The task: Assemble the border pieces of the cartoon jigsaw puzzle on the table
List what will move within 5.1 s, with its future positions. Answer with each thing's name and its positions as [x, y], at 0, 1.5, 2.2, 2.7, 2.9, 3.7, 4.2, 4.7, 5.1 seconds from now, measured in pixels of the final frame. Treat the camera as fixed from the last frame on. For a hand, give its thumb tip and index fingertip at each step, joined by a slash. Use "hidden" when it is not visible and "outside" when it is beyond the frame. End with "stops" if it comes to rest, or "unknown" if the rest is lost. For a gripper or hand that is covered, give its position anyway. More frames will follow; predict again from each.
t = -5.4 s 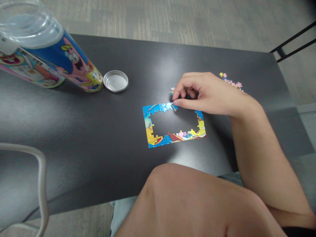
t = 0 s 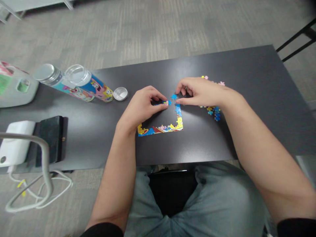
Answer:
left hand: [166, 107]/[168, 102] [169, 106]/[170, 103] [170, 107]/[172, 103] [162, 109]/[161, 100] [163, 108]/[164, 102] [169, 107]/[170, 103] stops

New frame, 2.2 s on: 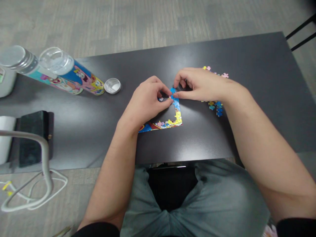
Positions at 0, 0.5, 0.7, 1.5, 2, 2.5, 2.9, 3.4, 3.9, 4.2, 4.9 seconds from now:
white multicolored puzzle piece: [161, 99] [160, 98] [161, 99] [168, 97] [169, 99] stops
left hand: [168, 101]/[171, 97] [159, 103]/[159, 94] [161, 102]/[161, 96] [167, 102]/[168, 97] [166, 104]/[168, 98] [165, 98]/[167, 98] [165, 98]/[167, 99] [165, 98]/[167, 99] [152, 93]/[152, 94] [152, 99]/[152, 99] [154, 100]/[153, 98]
right hand: [174, 98]/[176, 90] [174, 99]/[175, 90] [175, 98]/[176, 90] [175, 100]/[176, 90] [175, 100]/[176, 90] [174, 99]/[177, 90] [173, 100]/[176, 90] [170, 95]/[175, 89] [173, 89]/[175, 88] [173, 93]/[174, 89] [164, 95]/[173, 91]

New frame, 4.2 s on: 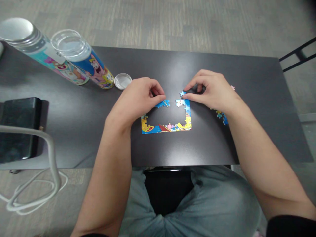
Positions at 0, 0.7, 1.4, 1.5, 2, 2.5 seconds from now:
blue puzzle edge piece: [183, 93] [180, 96] [174, 103] stops
left hand: [161, 99]/[162, 100] [163, 101]/[162, 99] [171, 100]/[166, 97] [172, 102]/[167, 97] stops
right hand: [183, 97]/[184, 93] [176, 97]/[183, 95] [172, 104]/[175, 95] [171, 104]/[175, 95] [175, 101]/[181, 97] [173, 104]/[179, 100]

